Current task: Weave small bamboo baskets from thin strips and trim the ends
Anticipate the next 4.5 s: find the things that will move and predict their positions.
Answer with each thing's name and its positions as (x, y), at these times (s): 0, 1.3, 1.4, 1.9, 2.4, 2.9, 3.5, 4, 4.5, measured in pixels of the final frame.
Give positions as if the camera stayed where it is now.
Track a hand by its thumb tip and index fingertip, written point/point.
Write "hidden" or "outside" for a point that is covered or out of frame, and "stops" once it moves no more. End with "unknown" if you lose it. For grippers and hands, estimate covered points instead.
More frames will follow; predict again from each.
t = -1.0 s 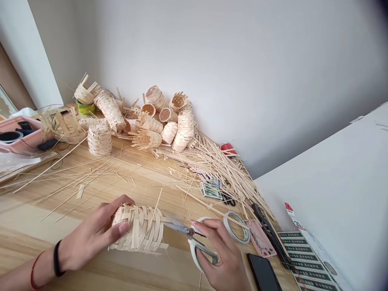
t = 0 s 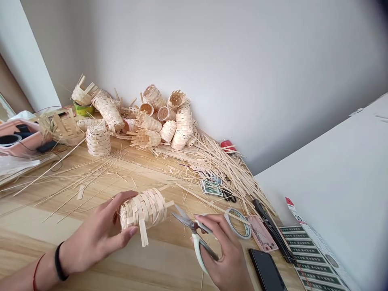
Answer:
small woven bamboo basket with protruding strips: (143, 210) (147, 216) (148, 217) (150, 224) (150, 223) (147, 227) (148, 250) (145, 232) (142, 206)
white-handled scissors: (195, 227) (188, 232) (185, 235) (177, 240) (180, 236) (197, 227) (186, 239) (193, 231) (188, 233)
left hand: (136, 222)/(138, 197) (138, 235)/(138, 204) (138, 236)/(139, 206) (138, 243)/(145, 211) (139, 241)/(145, 211) (133, 244)/(147, 209) (127, 272)/(152, 227) (136, 245)/(141, 212) (138, 208)/(133, 197)
right hand: (201, 236)/(193, 221) (195, 239)/(186, 224) (194, 242)/(183, 226) (191, 250)/(176, 231) (191, 244)/(180, 229) (201, 236)/(194, 220) (194, 247)/(182, 232) (197, 238)/(189, 224) (194, 243)/(187, 226)

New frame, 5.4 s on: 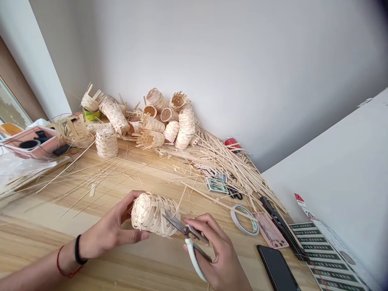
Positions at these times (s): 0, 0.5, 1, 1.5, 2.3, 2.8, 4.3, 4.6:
small woven bamboo basket with protruding strips: (155, 215) (151, 219) (152, 219) (153, 217) (157, 232) (158, 238) (156, 216) (156, 217)
white-handled scissors: (186, 231) (186, 230) (186, 229) (191, 225) (186, 230) (186, 230) (203, 213) (205, 211)
left hand: (149, 234)/(152, 201) (148, 219)/(148, 206) (150, 217)/(148, 208) (149, 219)/(148, 206) (150, 245)/(154, 205) (150, 246)/(152, 207) (148, 229)/(150, 197) (146, 232)/(150, 197)
right hand: (189, 240)/(183, 225) (192, 240)/(184, 223) (194, 237)/(183, 224) (197, 235)/(190, 220) (199, 240)/(185, 224) (199, 236)/(184, 221) (203, 220)/(201, 206) (204, 219)/(203, 206)

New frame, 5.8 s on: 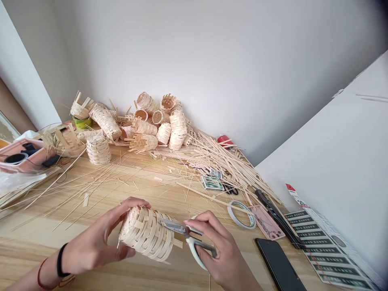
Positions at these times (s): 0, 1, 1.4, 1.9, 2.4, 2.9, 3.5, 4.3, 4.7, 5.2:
small woven bamboo basket with protruding strips: (147, 234) (150, 251) (149, 232) (151, 255) (151, 260) (153, 263) (152, 265) (152, 259) (143, 256) (143, 259)
white-handled scissors: (186, 231) (185, 239) (193, 217) (192, 223) (184, 242) (181, 244) (179, 245) (193, 221) (188, 232) (184, 239)
left hand: (133, 250)/(146, 206) (131, 270)/(148, 214) (133, 248)/(143, 206) (132, 280)/(149, 220) (123, 276)/(150, 228) outside/(152, 236) outside/(153, 236) (133, 284)/(151, 226) (127, 261)/(138, 204) (127, 265)/(140, 206)
right hand: (200, 240)/(184, 226) (195, 250)/(182, 231) (197, 227)/(190, 213) (192, 232)/(186, 218) (190, 253)/(179, 239) (195, 255)/(177, 239) (193, 261)/(174, 242) (195, 230)/(189, 216) (189, 245)/(183, 228) (187, 255)/(179, 238)

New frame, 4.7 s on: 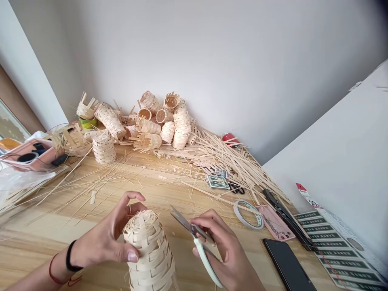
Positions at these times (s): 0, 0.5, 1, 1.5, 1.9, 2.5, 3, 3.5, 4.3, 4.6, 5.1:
small woven bamboo basket with protruding strips: (149, 252) (149, 255) (144, 256) (140, 256) (132, 261) (129, 263) (132, 266) (132, 268) (134, 270) (131, 271) (120, 274)
white-handled scissors: (194, 230) (189, 237) (186, 242) (192, 230) (188, 249) (187, 251) (190, 238) (185, 252) (183, 246) (188, 239) (182, 255)
left hand: (134, 257)/(143, 202) (134, 261)/(145, 204) (139, 261)/(146, 207) (140, 254)/(146, 205) (134, 261)/(147, 219) (138, 261)/(149, 224) (131, 272)/(150, 230) (132, 280)/(147, 239) (134, 276)/(149, 243) (125, 273)/(149, 245) (107, 262)/(150, 251)
right hand: (195, 243)/(188, 226) (193, 253)/(184, 236) (190, 259)/(180, 239) (193, 244)/(186, 230) (194, 269)/(182, 247) (193, 265)/(180, 249) (191, 255)/(183, 236) (191, 271)/(178, 249) (187, 256)/(176, 242) (191, 257)/(182, 236) (187, 272)/(176, 249)

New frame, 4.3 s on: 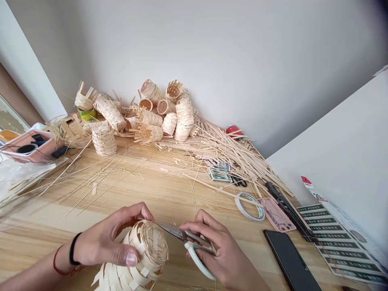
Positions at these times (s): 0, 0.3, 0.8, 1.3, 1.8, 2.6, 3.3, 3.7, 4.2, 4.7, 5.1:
small woven bamboo basket with protruding strips: (136, 259) (132, 260) (121, 263) (121, 265) (123, 266) (123, 273) (130, 278) (132, 269) (133, 268) (132, 267) (134, 273)
white-handled scissors: (184, 236) (189, 230) (183, 245) (181, 250) (180, 248) (182, 252) (187, 264) (190, 260) (186, 259) (185, 252) (187, 257)
left hand: (135, 265)/(150, 233) (126, 263)/(151, 236) (107, 252)/(152, 241) (106, 255)/(152, 246) (111, 254)/(153, 245) outside/(164, 214) outside/(155, 248) outside/(155, 241) (99, 284)/(154, 244) (91, 290)/(155, 238) outside/(158, 240)
right hand: (188, 245)/(177, 232) (192, 247)/(183, 227) (188, 260)/(177, 239) (186, 263)/(175, 243) (188, 261)/(173, 244) (188, 275)/(175, 249) outside/(177, 260) (192, 289)/(180, 255) (189, 290)/(177, 255) (186, 269)/(176, 248) (191, 280)/(178, 251)

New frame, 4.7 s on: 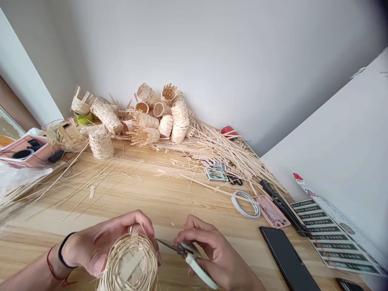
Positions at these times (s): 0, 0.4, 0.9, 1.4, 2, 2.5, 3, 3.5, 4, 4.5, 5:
small woven bamboo basket with protruding strips: (130, 265) (132, 273) (124, 280) (121, 285) (134, 255) (142, 225) (161, 248) (171, 229) (168, 222) (170, 233) (170, 232)
white-handled scissors: (182, 251) (184, 256) (179, 267) (177, 270) (184, 214) (185, 210) (190, 209) stops
left hand: (90, 289)/(152, 237) outside/(156, 240) outside/(155, 255) outside/(154, 258) (127, 228)/(153, 210) (136, 193)/(147, 199) (151, 212)/(150, 226) (151, 243)/(160, 212) (148, 234)/(158, 234) (148, 242)/(159, 259) (155, 252)/(160, 247)
right hand: (184, 268)/(173, 248) (189, 279)/(176, 251) outside/(170, 265) (186, 290)/(169, 268) (185, 223)/(180, 211) (190, 215)/(184, 207) (173, 252)/(171, 216) (168, 253)/(168, 215) (169, 246)/(169, 208) (166, 260)/(171, 206) (165, 260)/(167, 208)

